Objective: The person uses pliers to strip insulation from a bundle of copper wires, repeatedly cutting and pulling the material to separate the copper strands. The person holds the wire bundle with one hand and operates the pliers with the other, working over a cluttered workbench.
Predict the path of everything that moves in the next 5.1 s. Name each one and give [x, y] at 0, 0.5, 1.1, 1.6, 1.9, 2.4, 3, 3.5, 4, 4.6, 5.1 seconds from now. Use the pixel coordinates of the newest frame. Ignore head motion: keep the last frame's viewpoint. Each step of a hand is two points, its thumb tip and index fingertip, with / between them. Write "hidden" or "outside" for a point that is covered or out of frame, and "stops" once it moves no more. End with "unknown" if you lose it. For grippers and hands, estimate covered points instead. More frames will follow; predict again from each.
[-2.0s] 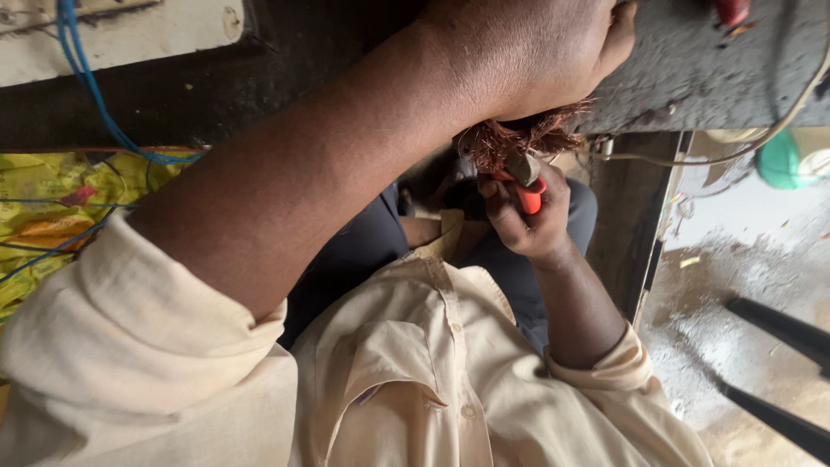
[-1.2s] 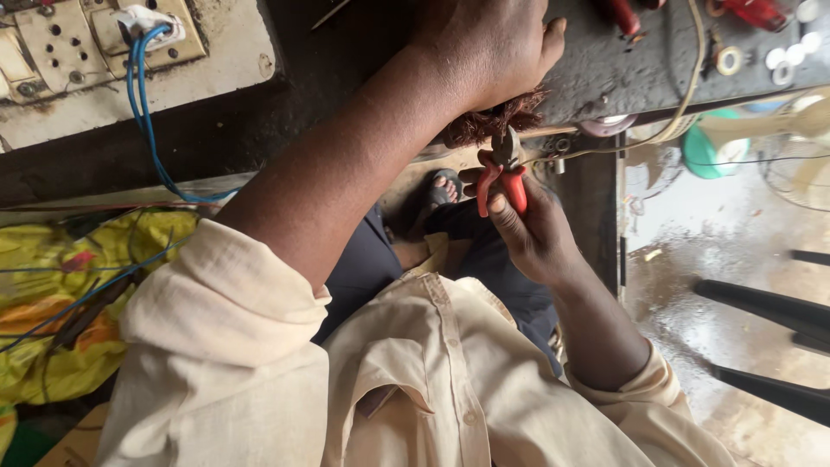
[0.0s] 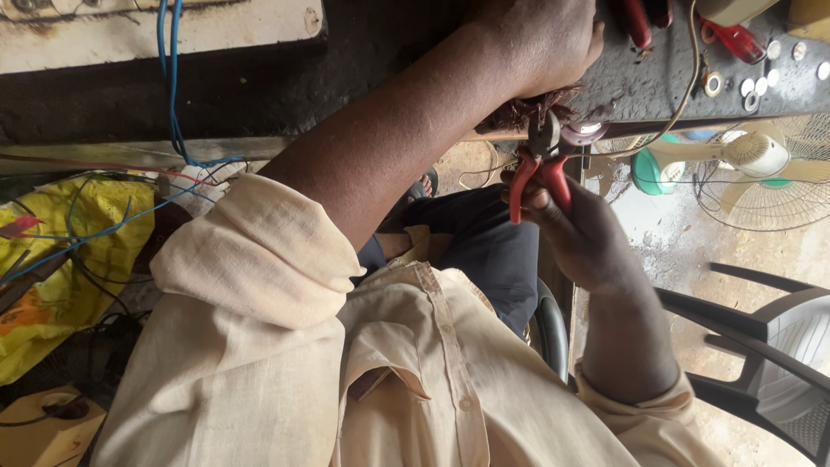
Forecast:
red-handled cutting pliers: [541, 161] [542, 155] [509, 150] [499, 143] [523, 153] [495, 183] [517, 160] [526, 158] [550, 148] [514, 152] [499, 160]
copper wire bundle on a motor core: [529, 108] [526, 104] [509, 104] [503, 100] [508, 108] [499, 89] [510, 94] [516, 97] [513, 101] [508, 106] [495, 110]
left hand: [603, 30]/[570, 28] [615, 20]/[624, 26] [587, 21]/[555, 29] [589, 19]/[569, 11] [589, 26]/[555, 18] [577, 18]/[554, 1] [578, 23]/[551, 5] [587, 24]/[556, 18] unknown
right hand: [532, 197]/[515, 184] [537, 182]/[515, 166] [477, 159]/[477, 152] [463, 148]/[459, 136] [505, 168]/[481, 174] [493, 221]/[486, 186] [518, 207]/[507, 173] [533, 204]/[512, 172] [566, 188]/[546, 180] [487, 179]/[483, 161] [477, 173]/[477, 151]

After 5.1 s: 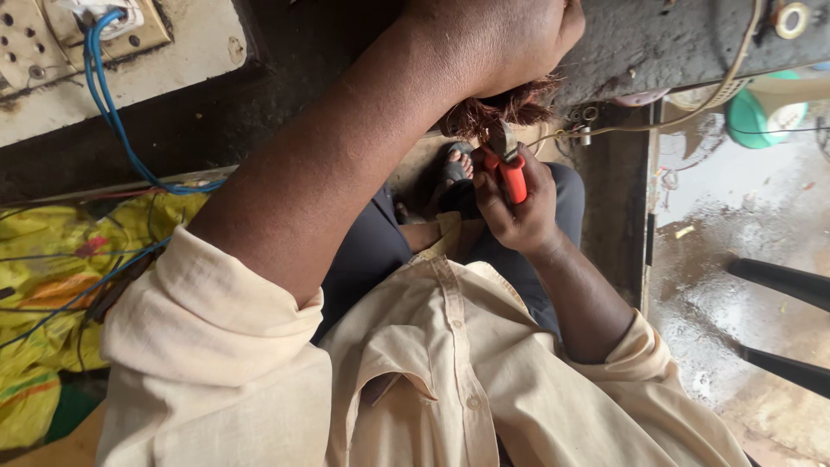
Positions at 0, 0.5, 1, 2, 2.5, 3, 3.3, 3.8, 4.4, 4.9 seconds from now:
red-handled cutting pliers: [508, 162] [501, 181] [477, 152] [518, 120] [506, 122] [483, 138] [471, 153] [534, 126] [528, 162] [502, 171]
copper wire bundle on a motor core: [499, 106] [503, 119] [500, 107] [495, 86] [497, 80] [486, 90] [479, 97] [482, 80] [499, 72] [519, 50]
left hand: [568, 10]/[547, 14] [573, 14]/[538, 32] unknown
right hand: [485, 178]/[483, 154] [483, 170]/[485, 134] [470, 154]/[472, 130] [493, 171]/[491, 141] [474, 144]/[466, 133] [465, 159]/[455, 145] [478, 188]/[446, 181] [564, 209]/[498, 176] [490, 224]/[505, 186] [467, 240]/[492, 204]

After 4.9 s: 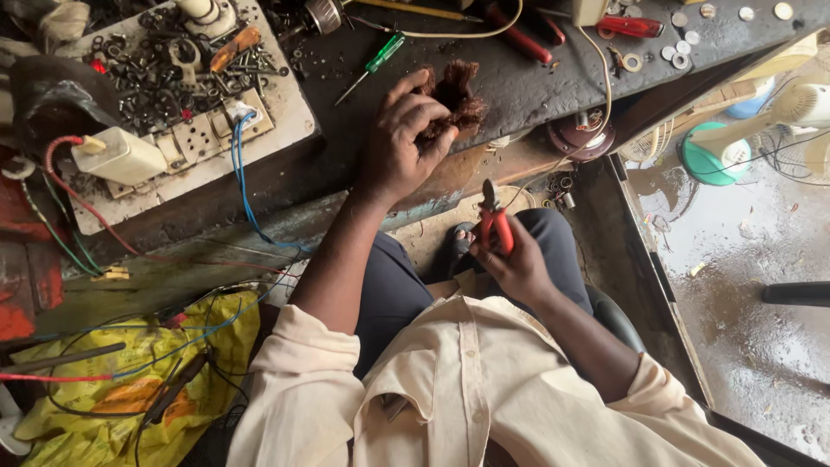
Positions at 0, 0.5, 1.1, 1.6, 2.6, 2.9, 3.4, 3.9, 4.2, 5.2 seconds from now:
red-handled cutting pliers: [493, 217] [516, 76] [500, 47] stops
copper wire bundle on a motor core: [451, 101] [453, 96] [439, 98] [448, 89] [467, 83] [475, 83] [470, 104] [471, 94] [471, 92] [463, 82]
left hand: [455, 132]/[444, 116] [449, 125]/[442, 106] [447, 124]/[437, 100] [447, 115]/[438, 104] [446, 110]/[457, 109] [451, 111]/[456, 100] [455, 116]/[462, 107] [452, 113]/[457, 100] [452, 109]/[454, 96] [457, 117]/[454, 91]
right hand: [475, 250]/[484, 218] [508, 110]/[533, 65] [452, 112]/[447, 86] [465, 101]/[476, 72] [492, 96]/[490, 66] [497, 109]/[483, 76] [475, 121]/[469, 99] [477, 124]/[473, 104] [476, 114]/[471, 100] [484, 102]/[487, 87]

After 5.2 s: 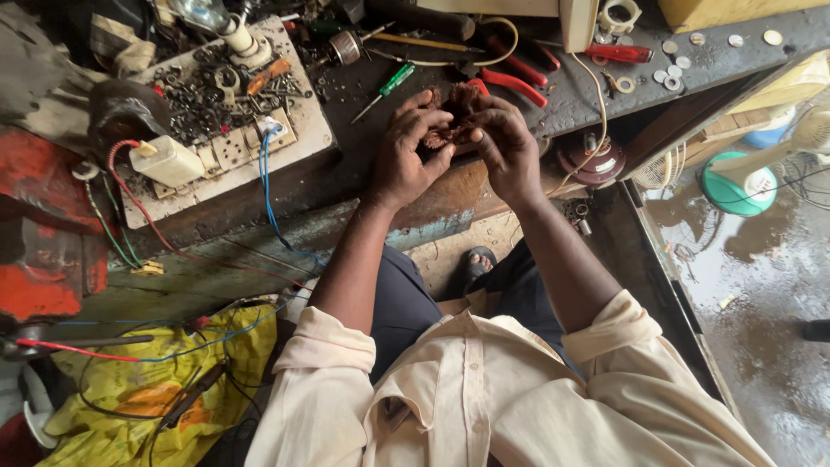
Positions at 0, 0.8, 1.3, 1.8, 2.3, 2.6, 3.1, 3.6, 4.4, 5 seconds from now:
red-handled cutting pliers: [494, 82] [494, 82] [494, 82] [494, 82] [494, 82] [494, 82] [494, 82] [494, 82] [494, 82] [483, 95]
right hand: [474, 134]/[476, 121] [477, 137]/[477, 114] [473, 129]/[475, 115] [472, 129]/[473, 116] [473, 123]/[472, 113] [470, 131]/[470, 118] [466, 139]/[465, 119] [469, 143]/[466, 110] [476, 142]/[480, 127] [487, 128]/[495, 80]

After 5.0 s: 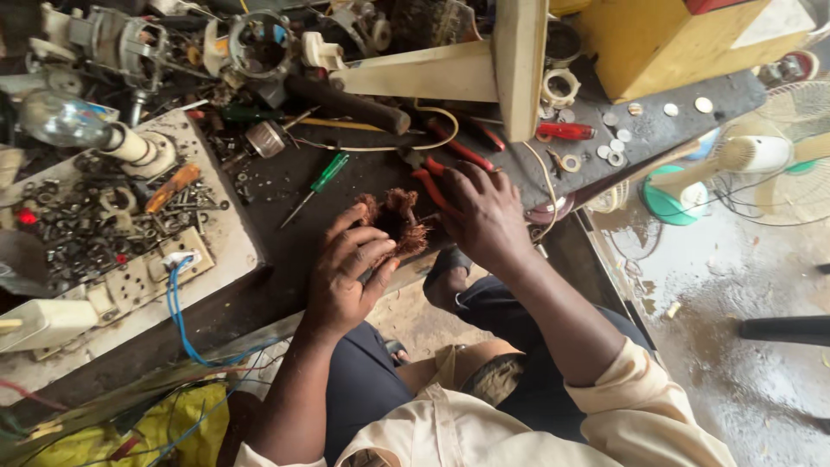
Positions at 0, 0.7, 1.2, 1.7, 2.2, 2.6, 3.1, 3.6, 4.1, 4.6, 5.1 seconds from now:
red-handled cutting pliers: [434, 173] [471, 295] [467, 308] [451, 323] [430, 298] [432, 296] [437, 290] [430, 286] stops
copper wire bundle on a motor core: [393, 223] [390, 231] [390, 234] [391, 234] [392, 234] [394, 233] [395, 233] [394, 233] [408, 249] stops
left hand: [395, 261]/[391, 243] [397, 268]/[383, 251] [396, 267]/[385, 249] [397, 269]/[392, 252] [397, 271]/[395, 251] [398, 273]/[395, 251] [396, 272]/[396, 251] [395, 274]/[392, 251] [441, 216]/[414, 188] [446, 211]/[408, 210] [430, 207]/[411, 205]
right hand: [443, 219]/[447, 168] [476, 328]/[474, 291] [461, 347]/[458, 325] [452, 358]/[439, 335] [447, 335]/[431, 309] [450, 329]/[439, 322] [459, 309]/[459, 317] [434, 315]/[426, 296] [431, 317]/[422, 303] [430, 318]/[421, 303] [426, 312]/[420, 292]

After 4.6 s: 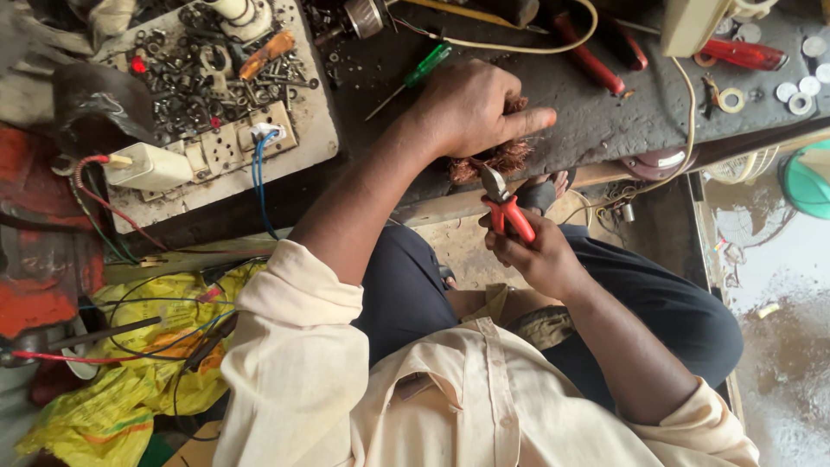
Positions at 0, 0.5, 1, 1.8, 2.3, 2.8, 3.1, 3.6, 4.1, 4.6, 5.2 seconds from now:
red-handled cutting pliers: [504, 208] [501, 210] [494, 204] [512, 216] [520, 217] [523, 215] [525, 214] [518, 208] stops
copper wire bundle on a motor core: [493, 150] [491, 151] [481, 151] [511, 157] [517, 157] [517, 157] [518, 158] [513, 152] [502, 152] [496, 152] [491, 154]
left hand: [551, 122]/[504, 114] [532, 115]/[508, 109] [528, 118]/[503, 115] [537, 110]/[506, 111] [540, 102]/[509, 105] [541, 103]/[511, 105] [541, 104]/[511, 104] [536, 98]/[505, 100] [533, 104]/[498, 116] stops
right hand: [491, 240]/[486, 223] [488, 233]/[487, 211] [484, 208]/[487, 195] [506, 246]/[503, 224] [512, 244]/[507, 225] [514, 243]/[515, 233] [519, 240]/[520, 236] [498, 234]/[495, 227] [500, 224]/[497, 200] [507, 222]/[494, 198] [502, 222]/[493, 206]

